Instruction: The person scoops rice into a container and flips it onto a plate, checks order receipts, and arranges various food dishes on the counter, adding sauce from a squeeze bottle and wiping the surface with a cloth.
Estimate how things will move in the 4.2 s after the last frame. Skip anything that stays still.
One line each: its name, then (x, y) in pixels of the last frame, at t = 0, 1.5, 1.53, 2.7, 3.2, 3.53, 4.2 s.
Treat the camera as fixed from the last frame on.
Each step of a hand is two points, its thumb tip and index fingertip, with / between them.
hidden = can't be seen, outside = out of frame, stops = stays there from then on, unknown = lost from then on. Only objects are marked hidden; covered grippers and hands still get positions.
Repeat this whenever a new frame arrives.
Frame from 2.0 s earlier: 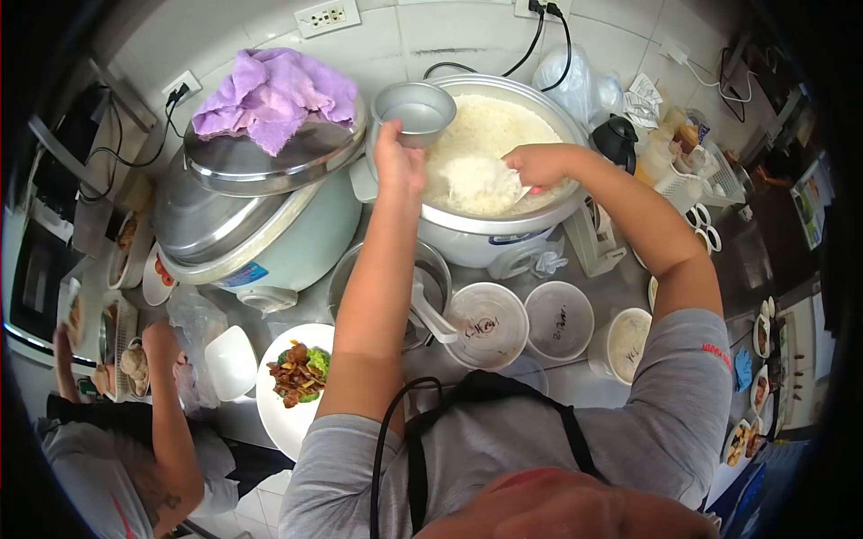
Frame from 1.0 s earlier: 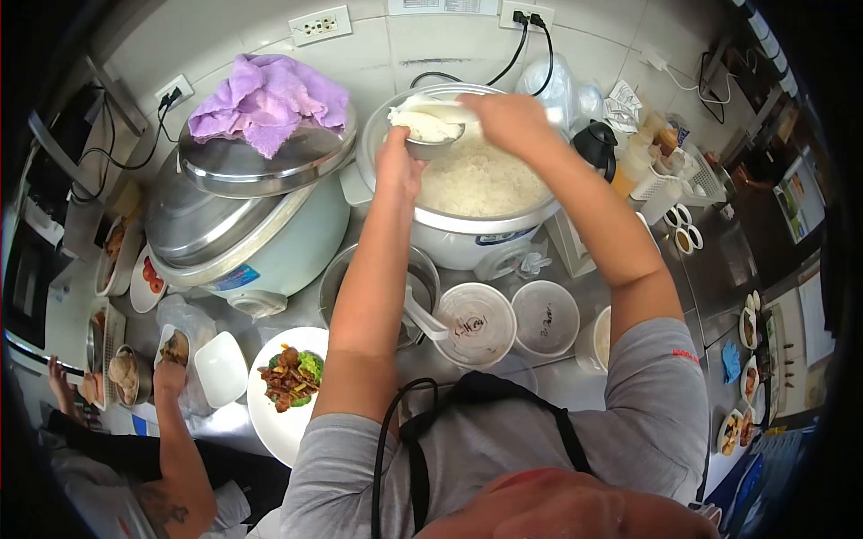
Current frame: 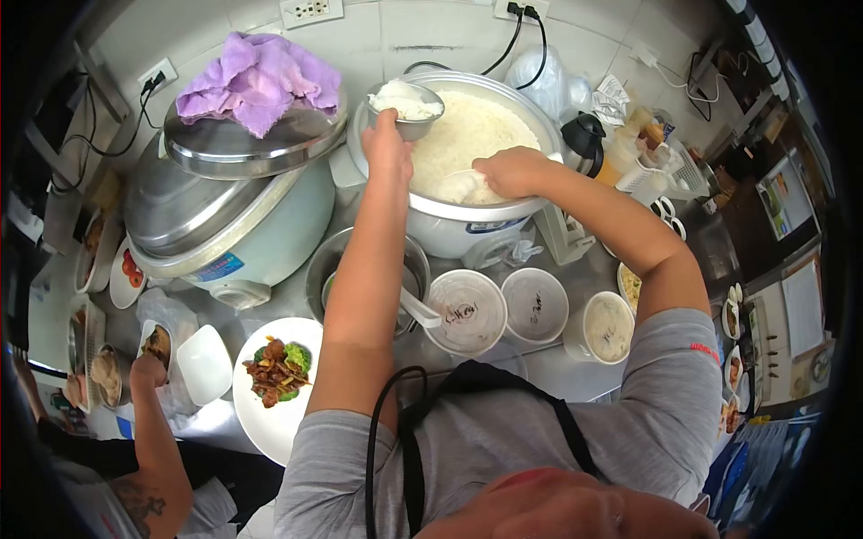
small metal bowl: (407, 110) (431, 117) (432, 117) (421, 115) (406, 103) (422, 113) (434, 104)
white rice paddle: (465, 185) (449, 103) (449, 103) (431, 95) (418, 89) (463, 87) (499, 111)
left hand: (390, 113)/(393, 106) (410, 112)/(419, 108) (410, 113)/(419, 109) (408, 118)/(395, 112) (407, 112)/(389, 115) (402, 108)/(416, 104) (415, 116)/(423, 107)
right hand: (498, 181)/(486, 173) (492, 120)/(448, 107) (491, 115)/(449, 101) (481, 110)/(445, 86) (448, 136)/(442, 94) (497, 106)/(484, 72) (496, 99)/(484, 107)

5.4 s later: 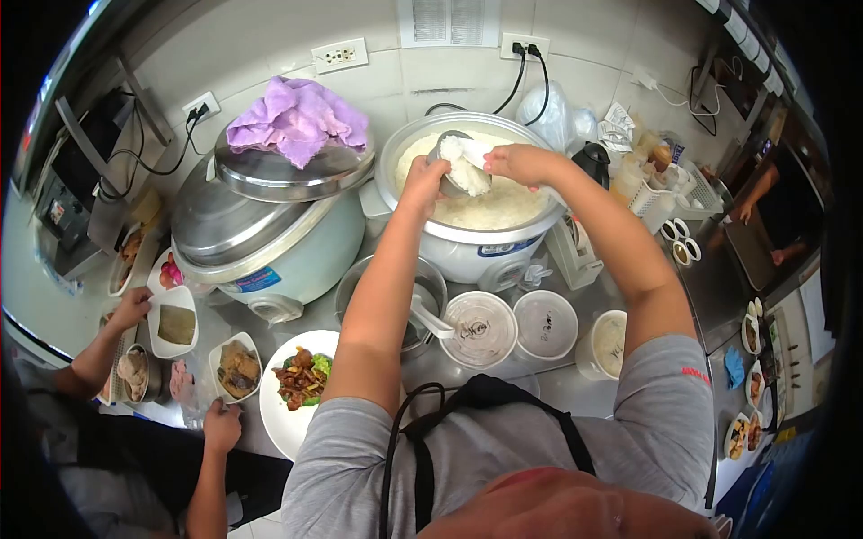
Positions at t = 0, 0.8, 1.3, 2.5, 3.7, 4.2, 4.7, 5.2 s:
small metal bowl: (456, 164) (436, 160) (314, 290) hidden hidden hidden (393, 441) (600, 393)
white rice paddle: (473, 154) (444, 151) (405, 310) hidden hidden hidden hidden hidden
round white plate with meat and broccoli: (303, 392) (303, 392) (303, 392) (300, 366) hidden (441, 503) (374, 432) (587, 369)
square white dish of braised meat: (236, 368) (236, 368) (236, 368) (236, 368) (236, 368) (236, 368) (236, 368) (681, 349)
left hand: (443, 164)/(449, 161) (421, 156)/(434, 146) (288, 312)/(301, 283) (295, 418)/(278, 408) (675, 369)/(670, 372) (712, 305)/(715, 292) (377, 491)/(362, 475) (575, 448)/(560, 422)
right hand: (485, 168)/(489, 161) (473, 183)/(474, 156) (396, 282)/(387, 253) (400, 400)/(396, 387) (574, 428)/(565, 430) (684, 391)/(675, 390) (690, 380)/(679, 380) (688, 373)/(687, 368)

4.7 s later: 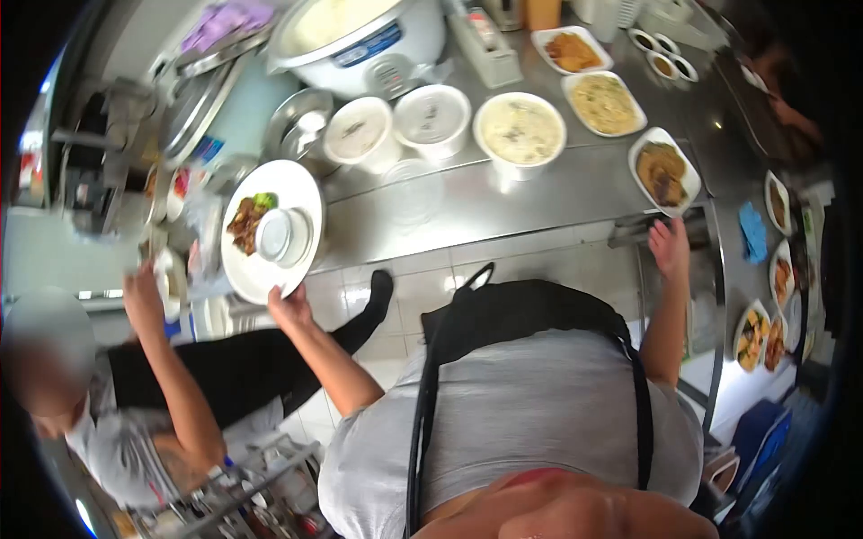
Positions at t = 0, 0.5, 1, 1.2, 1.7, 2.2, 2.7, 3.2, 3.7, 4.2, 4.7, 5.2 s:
small metal bowl: (280, 236) (440, 163) (667, 167) (686, 168) (688, 143) stops
round white plate with meat and broccoli: (272, 232) (429, 140) (664, 149) (685, 153) (683, 129) stops
square white dish of braised meat: (663, 171) (671, 175) (726, 177) (739, 179) (744, 163) (744, 163) (744, 163) (741, 169) (737, 167) (738, 164) (760, 118) (767, 111)
blue cloth: (752, 232) (752, 232) (752, 232) (752, 232) (752, 232) (759, 220) (750, 209) (750, 140) (773, 179) (777, 211) stops
left hand: (272, 285)/(271, 275) (393, 225)/(390, 199) (637, 154)/(626, 130) (661, 147)/(656, 131) (673, 141)/(662, 127) (663, 122)/(663, 140) (662, 142)/(652, 158) (675, 142)/(658, 149) (652, 152)/(632, 152) (647, 154)/(628, 154) (626, 159)/(616, 158) (616, 154)/(609, 159)
right hand: (678, 217)/(666, 216) (675, 205)/(675, 201) (723, 203)/(724, 198) (736, 202)/(737, 199) (752, 195)/(749, 198) (770, 200)/(769, 198) (756, 181)/(751, 190) (752, 138)/(750, 131) (771, 164)/(772, 163) (754, 151)/(749, 155) (769, 138)/(763, 139) (745, 116)/(739, 114)

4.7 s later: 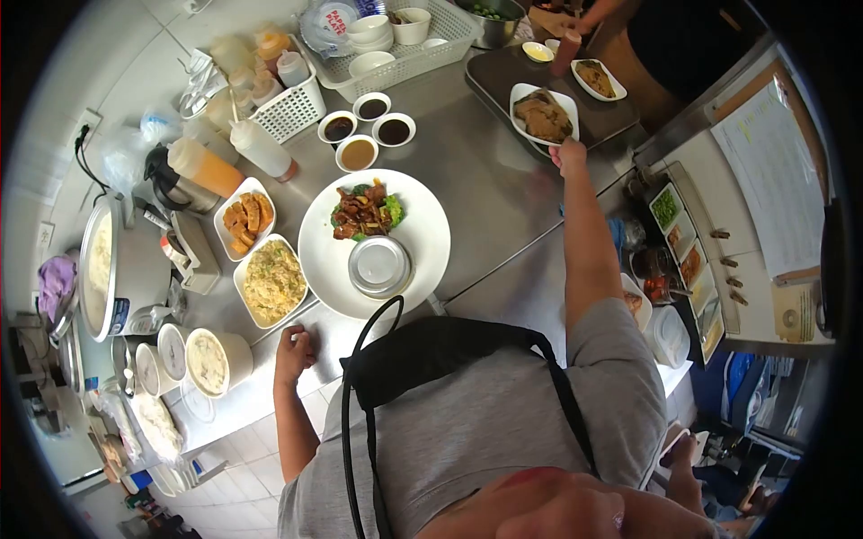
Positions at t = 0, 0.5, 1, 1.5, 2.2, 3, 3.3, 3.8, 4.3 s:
small metal bowl: (380, 267) (380, 267) (375, 266) (375, 261) (434, 195) (182, 313) (117, 365) (118, 353) (118, 353)
translucent plastic rice cup: hidden hidden hidden hidden (373, 271) (165, 344) (112, 370) hidden hidden
left hand: (305, 332)/(303, 329) (297, 329)/(298, 332) (293, 337)/(295, 334) (295, 339)/(294, 336) (382, 294)/(376, 287) (141, 349)/(143, 333) (103, 383)/(106, 376) (54, 279)/(43, 287) (49, 295)/(45, 301)
right hand: (568, 135)/(559, 140) (492, 149)/(487, 147) (375, 306)/(365, 282) (366, 292)/(365, 276) (417, 231)/(440, 185) (165, 342)/(169, 308) (170, 337)/(164, 306) (212, 370)/(225, 338) (309, 405)/(337, 389)

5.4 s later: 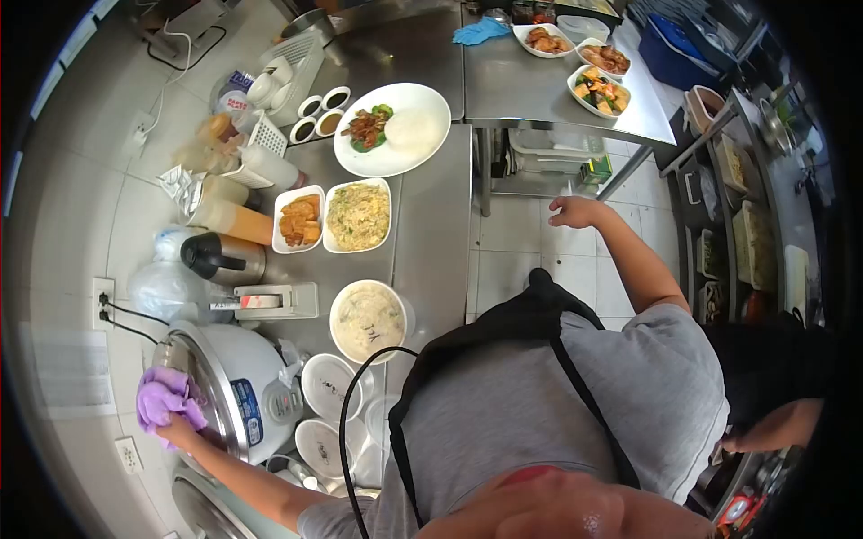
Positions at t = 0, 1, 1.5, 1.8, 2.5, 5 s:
steel rice cooker lid: (193, 393) (181, 356) stops
left hand: (165, 410)/(155, 419) (94, 187)/(81, 205) outside unknown
right hand: (551, 224)/(553, 208) (425, 40)/(424, 44) (403, 46)/(402, 46) stops

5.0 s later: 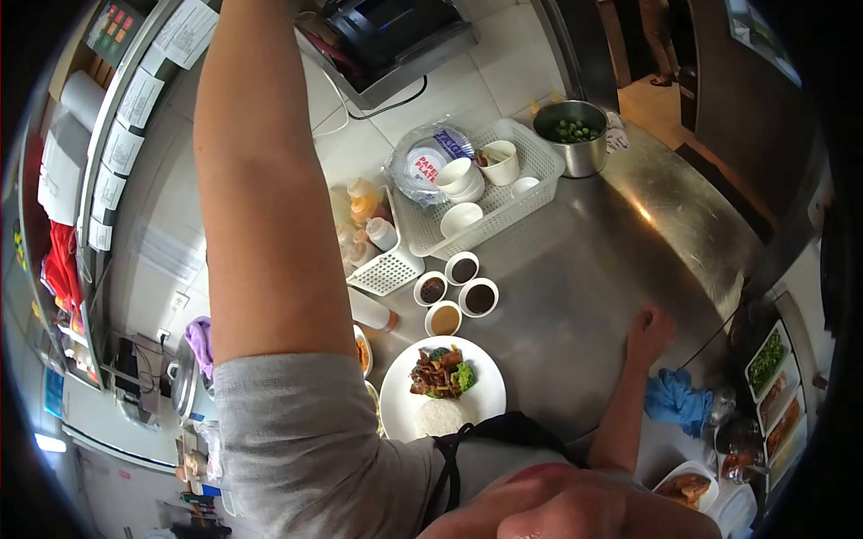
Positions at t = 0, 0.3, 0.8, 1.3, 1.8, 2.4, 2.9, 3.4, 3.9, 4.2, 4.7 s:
square white dish of fried rice: (375, 408) (375, 408) (375, 408) (375, 408) (375, 408) (375, 408) (375, 408) (370, 414) (401, 373) (532, 265) (631, 232)
square white dish of orange fried pieces: (361, 350) (361, 350) (361, 350) (361, 350) (361, 350) (361, 350) (361, 350) (340, 352) (459, 313) (662, 303) (686, 285)

